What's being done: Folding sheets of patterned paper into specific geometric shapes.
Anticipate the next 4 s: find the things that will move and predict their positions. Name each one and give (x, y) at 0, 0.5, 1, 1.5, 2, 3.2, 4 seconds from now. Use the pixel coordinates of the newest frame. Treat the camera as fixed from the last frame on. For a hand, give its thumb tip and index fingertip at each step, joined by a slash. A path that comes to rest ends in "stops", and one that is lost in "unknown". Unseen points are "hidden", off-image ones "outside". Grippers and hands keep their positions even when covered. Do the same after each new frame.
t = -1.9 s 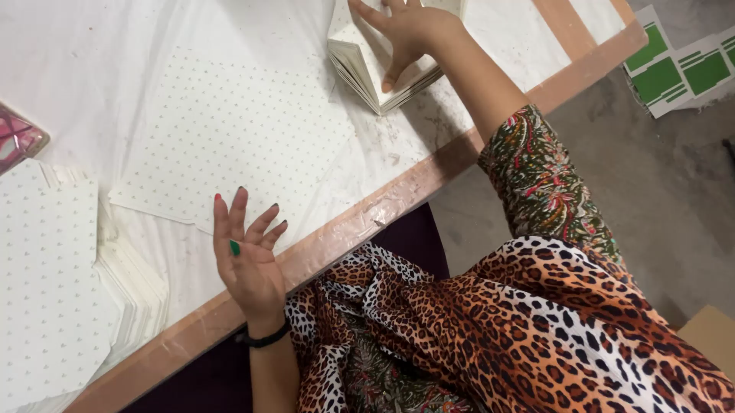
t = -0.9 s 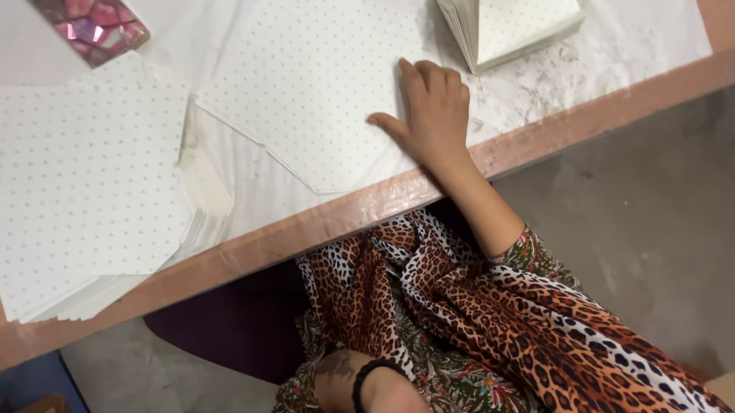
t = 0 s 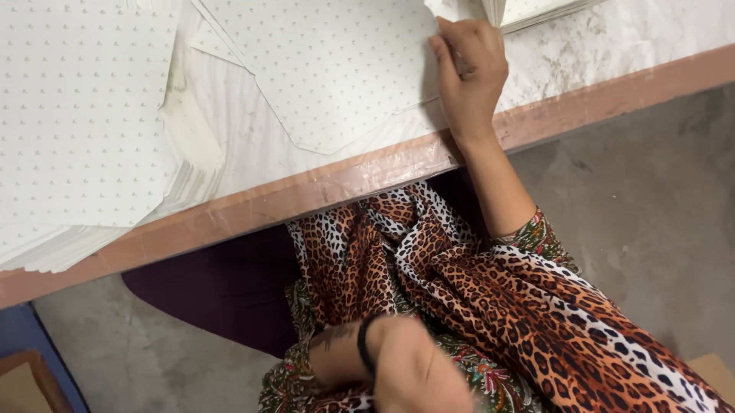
white patterned paper sheet: (326, 48) (316, 75) (288, 110) (320, 118) (319, 111) (316, 125) (322, 128)
left hand: (444, 231)/(449, 220) (353, 198)/(326, 150) (360, 207)/(347, 190) (337, 197)/(328, 184) (338, 149)/(304, 122) (369, 198)/(371, 184) (338, 202)/(336, 189)
right hand: (430, 41)/(439, 26) (446, 42)/(448, 58) (397, 133)/(414, 79) (381, 187)/(386, 178) (379, 158)/(400, 138) (384, 205)/(378, 183) (370, 207)/(376, 181)

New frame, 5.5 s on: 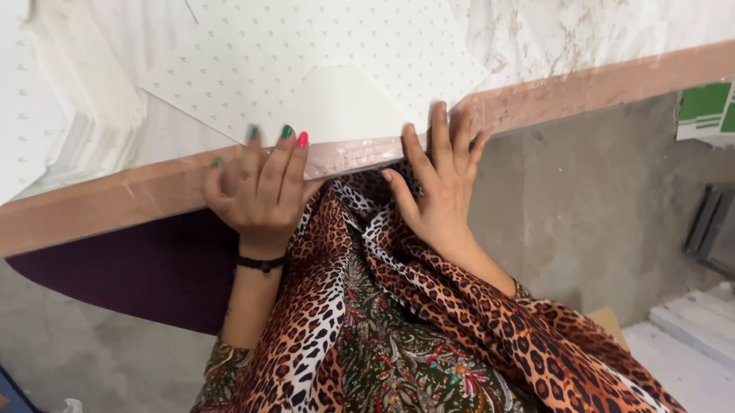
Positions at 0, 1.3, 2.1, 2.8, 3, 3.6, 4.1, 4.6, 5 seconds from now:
white patterned paper sheet: (315, 57) (306, 70) (315, 62) (309, 92) (310, 104) (321, 104) (311, 103) (317, 111) (316, 105)
left hand: (334, 169)/(299, 142) (294, 181)/(299, 173) (348, 109)/(345, 59) (347, 117)/(334, 52) (343, 111)/(333, 83) (319, 111)/(335, 78) (317, 113)/(330, 86) (337, 89)/(357, 37) (330, 88)/(342, 50)
right hand: (386, 170)/(402, 125) outside outside (341, 20)/(329, 0) (347, 85)/(326, 68) (362, 69)/(330, 42) (372, 61)/(332, 36) (343, 132)/(338, 104) (361, 102)/(356, 55)

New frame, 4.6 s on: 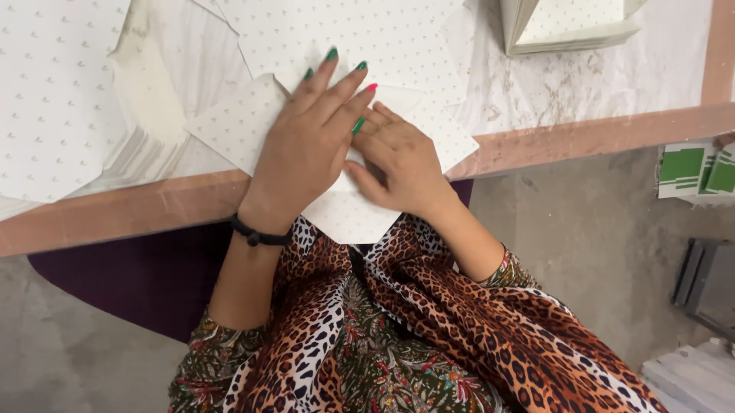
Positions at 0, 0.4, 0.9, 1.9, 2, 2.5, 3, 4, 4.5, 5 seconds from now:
white patterned paper sheet: (333, 142) (332, 138) (336, 138) (341, 130) (348, 105) (376, 53) (383, 74) (378, 73) (374, 61) (372, 58)
left hand: (351, 125)/(370, 87) (345, 126)/(357, 97) (349, 124)/(358, 99) (256, 126)/(245, 53) (253, 141)/(240, 62) (344, 164)/(302, 62) (387, 229)/(393, 165) (363, 156)/(369, 141) (377, 127)/(354, 118) (371, 108)/(344, 96)
right hand: (353, 161)/(350, 138) (370, 138)/(368, 101) (359, 135)/(363, 78) (400, 83)/(403, 74) (424, 66)/(432, 74) (470, 78)/(497, 50) (463, 97)/(491, 61) (412, 160)/(407, 149) (406, 139)/(415, 135) (406, 129)/(424, 128)

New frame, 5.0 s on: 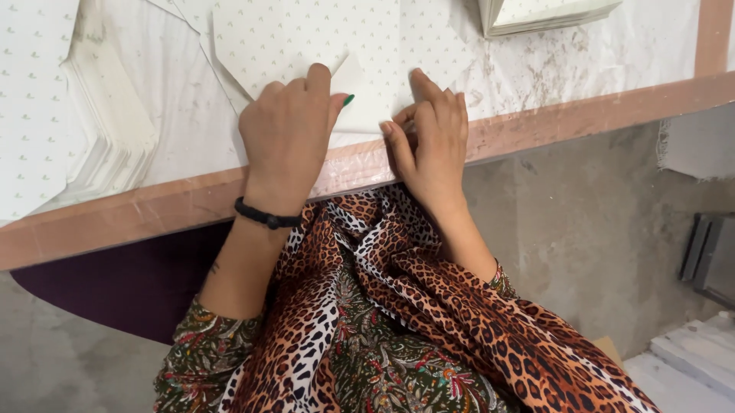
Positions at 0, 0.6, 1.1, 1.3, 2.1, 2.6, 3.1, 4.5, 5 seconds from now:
white patterned paper sheet: (342, 50) (340, 56) (336, 58) (335, 60) (333, 43) (328, 58) (302, 67) outside (263, 37)
left hand: (345, 104)/(315, 93) (360, 125)/(350, 61) (366, 131)/(349, 56) (362, 131)/(348, 55) (312, 130)/(331, 104) (316, 181)/(327, 165) (203, 104)/(112, 56) outside (302, 40)/outside
right hand: (384, 124)/(403, 121) (380, 125)/(403, 114) (367, 131)/(403, 115) (374, 126)/(406, 112) (414, 121)/(458, 77) (426, 112)/(487, 58) (468, 63)/(475, 21) outside outside

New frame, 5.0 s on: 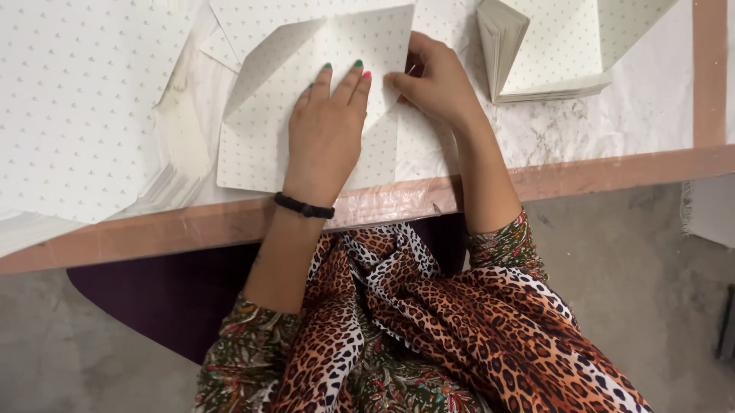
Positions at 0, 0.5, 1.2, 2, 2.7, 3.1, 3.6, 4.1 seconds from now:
left hand: (346, 110)/(363, 75) (369, 119)/(369, 77) (370, 118)/(364, 76) (329, 97)/(319, 59) (346, 114)/(344, 80) (349, 114)/(343, 95) (344, 115)/(340, 80) (344, 113)/(342, 80)
right hand: (390, 76)/(387, 49) (390, 57)/(389, 37) (397, 41)/(380, 43) (367, 90)/(354, 78) (365, 73)/(347, 38) (349, 73)/(349, 46) (387, 104)/(371, 86) (413, 105)/(398, 102)

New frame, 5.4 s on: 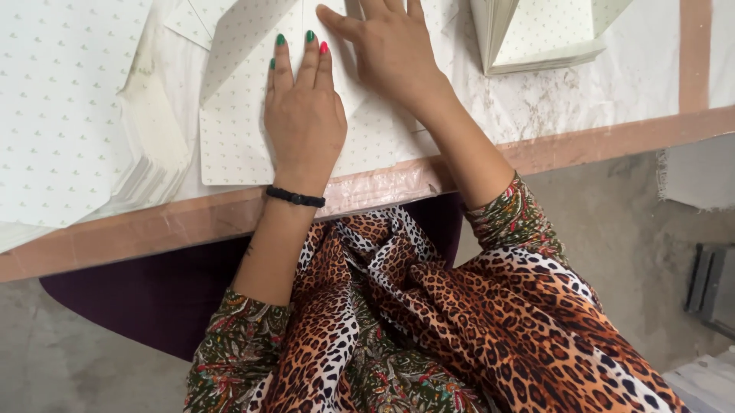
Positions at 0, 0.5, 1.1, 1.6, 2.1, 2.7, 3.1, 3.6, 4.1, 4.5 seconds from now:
white patterned paper sheet: (299, 85) (301, 84) (299, 89) (299, 88) (295, 88) (299, 89) (310, 98) stops
left hand: (324, 85)/(321, 47) (329, 87)/(321, 49) (327, 86)/(319, 46) (326, 86)/(319, 45) (326, 85)/(318, 43) (316, 73)/(272, 16) (318, 75)/(291, 19) (329, 82)/(306, 23) (341, 92)/(333, 23) (357, 91)/(345, 25)
right hand: (357, 35)/(322, 9) (331, 24)/(319, 4) (388, 70)/(349, 41) (402, 83)/(361, 51) (405, 87)/(366, 57) (399, 88)/(387, 83) (420, 101)/(416, 106) (415, 98)/(418, 105) (406, 88)/(404, 72) (382, 101)/(402, 79)

